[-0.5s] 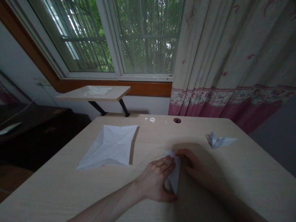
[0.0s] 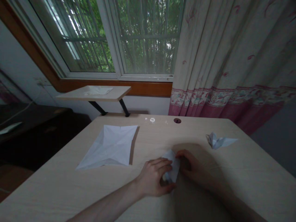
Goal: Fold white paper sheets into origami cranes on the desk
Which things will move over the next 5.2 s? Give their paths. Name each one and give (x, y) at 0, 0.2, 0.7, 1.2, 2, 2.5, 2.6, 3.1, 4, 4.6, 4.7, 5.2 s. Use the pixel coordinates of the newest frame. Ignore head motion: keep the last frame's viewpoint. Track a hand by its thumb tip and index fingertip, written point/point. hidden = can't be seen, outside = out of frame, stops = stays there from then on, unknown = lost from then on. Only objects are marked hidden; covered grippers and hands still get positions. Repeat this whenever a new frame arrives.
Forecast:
partly folded white origami paper: (173, 168) (172, 168) (172, 171) (172, 168) (173, 160) (169, 158) (169, 158) (170, 157) (171, 161) stops
left hand: (174, 188)/(174, 170) (173, 181)/(174, 167) (164, 164)/(171, 157) (162, 163)/(170, 161) (168, 183)/(177, 176) (160, 165)/(169, 165) (160, 166)/(169, 164) (166, 167)/(170, 164) (168, 168)/(169, 169) (169, 168)/(167, 167) (169, 168)/(167, 166) (169, 169)/(169, 164)
right hand: (187, 170)/(178, 158) (183, 168)/(177, 159) (180, 161)/(177, 160) (182, 161)/(179, 149) (184, 161)/(176, 155) (182, 167)/(171, 159) (181, 168)/(171, 159) (178, 167)/(171, 162) (178, 167)/(174, 170) (177, 165)/(175, 165) (177, 164)/(176, 164) (181, 163)/(176, 163)

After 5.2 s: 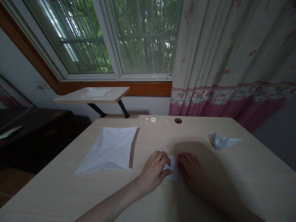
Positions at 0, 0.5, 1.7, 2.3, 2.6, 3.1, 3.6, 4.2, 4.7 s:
partly folded white origami paper: (173, 166) (173, 167) (172, 164) (172, 167) (172, 172) (173, 173) (172, 168) (173, 168) (172, 165)
left hand: (171, 172)/(170, 167) (169, 176)/(171, 168) (169, 171)/(173, 170) (171, 176)/(171, 170) (173, 186)/(170, 170) (170, 182)/(171, 170) (167, 166)/(170, 166) (173, 182)/(173, 174) (166, 174)/(171, 174)
right hand: (183, 165)/(178, 165) (189, 168)/(177, 166) (184, 169)/(172, 162) (180, 169)/(174, 166) (184, 169)/(176, 170) (184, 170)/(176, 171) (185, 169)/(176, 170) (184, 169)/(175, 168) (184, 172)/(173, 166)

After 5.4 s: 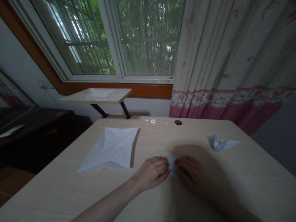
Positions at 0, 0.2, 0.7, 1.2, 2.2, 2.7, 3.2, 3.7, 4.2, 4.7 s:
left hand: (169, 172)/(169, 174) (170, 172)/(170, 167) (170, 170)/(173, 166) (172, 169)/(172, 165) (173, 177)/(173, 170) (172, 175)/(173, 169) (171, 174)/(173, 168) (168, 169)/(173, 165) (165, 163)/(170, 156) (163, 158)/(167, 156)
right hand: (180, 169)/(176, 169) (180, 168)/(177, 169) (181, 166)/(177, 167) (184, 166)/(177, 165) (188, 168)/(177, 165) (186, 170)/(177, 166) (181, 171)/(176, 166) (187, 167)/(178, 164) (189, 165)/(180, 163) (186, 162)/(182, 160)

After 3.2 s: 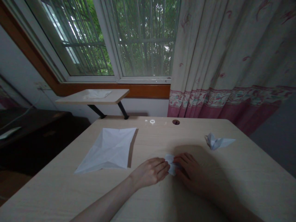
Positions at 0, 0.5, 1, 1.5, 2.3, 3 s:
partly folded white origami paper: (172, 165) (172, 162) (171, 162) (171, 164) (166, 164) (168, 161)
left hand: (168, 173)/(171, 167) (165, 168)/(170, 165) (162, 163)/(167, 155) (161, 158)/(165, 155) (159, 155)/(162, 151) (168, 167)/(166, 157)
right hand: (179, 170)/(173, 165) (184, 166)/(175, 163) (186, 164)/(178, 162) (183, 162)/(179, 159) (177, 171)/(166, 162) (179, 166)/(172, 154)

